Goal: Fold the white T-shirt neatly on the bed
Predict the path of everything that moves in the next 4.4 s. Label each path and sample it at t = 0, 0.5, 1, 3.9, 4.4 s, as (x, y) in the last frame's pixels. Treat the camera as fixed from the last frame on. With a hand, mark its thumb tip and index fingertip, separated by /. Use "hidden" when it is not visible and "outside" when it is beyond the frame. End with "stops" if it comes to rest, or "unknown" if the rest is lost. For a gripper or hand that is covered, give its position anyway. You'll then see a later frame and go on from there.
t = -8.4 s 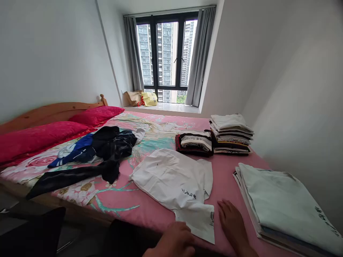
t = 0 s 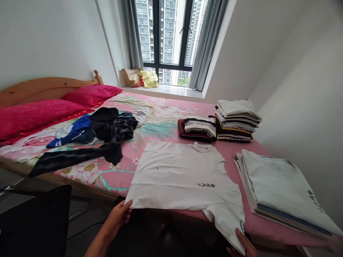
white printed T-shirt: (182, 176) (180, 201) (182, 194) (178, 176) (175, 173)
left hand: (133, 199)/(131, 205) (118, 196)/(120, 199) (122, 127)/(130, 126) (150, 179)/(151, 174) (150, 174)/(147, 165)

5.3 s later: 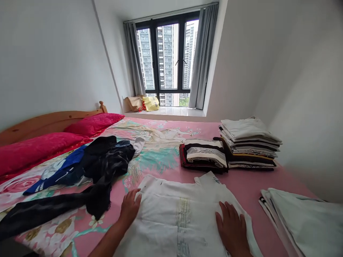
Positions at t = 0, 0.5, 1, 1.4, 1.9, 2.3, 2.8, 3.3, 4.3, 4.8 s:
white printed T-shirt: (180, 221) (181, 202) (181, 203) (182, 215) (181, 215) (182, 215) (182, 235) (181, 249) (182, 248) (182, 251)
left hand: (139, 197)/(141, 191) (144, 173)/(143, 173) (145, 174)/(143, 175) (151, 187)/(153, 182) (152, 189)/(154, 181) (150, 188)/(152, 179) (151, 213)/(151, 198) outside/(133, 238) outside outside
right hand: (220, 215)/(221, 205) (217, 211)/(219, 201) (216, 211)/(218, 200) (219, 211)/(221, 201) (204, 196)/(205, 187) (209, 190)/(211, 181) (207, 227)/(209, 210) outside outside outside

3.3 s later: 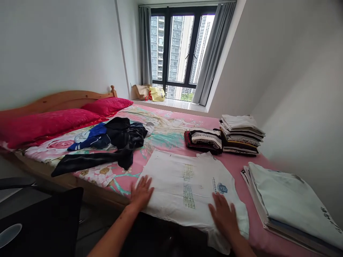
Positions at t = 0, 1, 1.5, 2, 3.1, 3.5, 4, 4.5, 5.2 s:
white printed T-shirt: (185, 186) (186, 184) (187, 185) (188, 185) (187, 185) (187, 189) (188, 189) (188, 187) (188, 174)
left hand: (153, 188)/(153, 179) (137, 208)/(136, 205) (136, 208)/(135, 206) (137, 207)/(135, 205) (137, 210)/(135, 208) (129, 213)/(126, 209) (134, 217)/(137, 211) (136, 206)/(137, 201) (147, 172)/(144, 167)
right hand: (210, 205)/(212, 194) (235, 248)/(231, 239) outside outside outside/(233, 256) outside outside outside/(240, 254) (241, 186)/(240, 190)

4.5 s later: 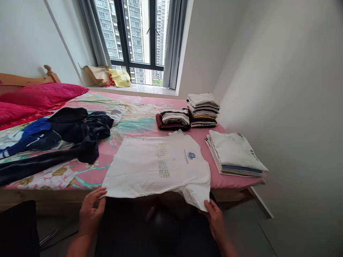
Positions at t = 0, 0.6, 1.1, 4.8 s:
white printed T-shirt: (160, 163) (160, 155) stops
left hand: (106, 197)/(107, 192) (117, 162)/(113, 159) (117, 164)/(114, 161) unknown
right hand: (205, 201)/(203, 198) (203, 151)/(203, 154) (205, 164)/(204, 161) (204, 207)/(201, 204)

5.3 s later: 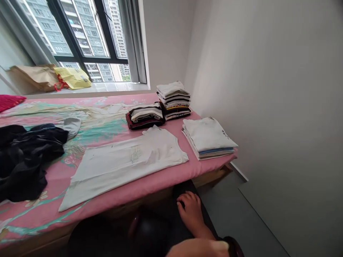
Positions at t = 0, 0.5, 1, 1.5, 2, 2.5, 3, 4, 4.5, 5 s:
right hand: (181, 203)/(178, 202) (190, 192)/(187, 189) (189, 160)/(186, 156) (188, 157)/(187, 157) (187, 156)/(187, 158) (188, 157)/(188, 157) (190, 157)/(188, 155) (168, 165)/(170, 155) (160, 163)/(157, 161) (164, 165)/(161, 155)

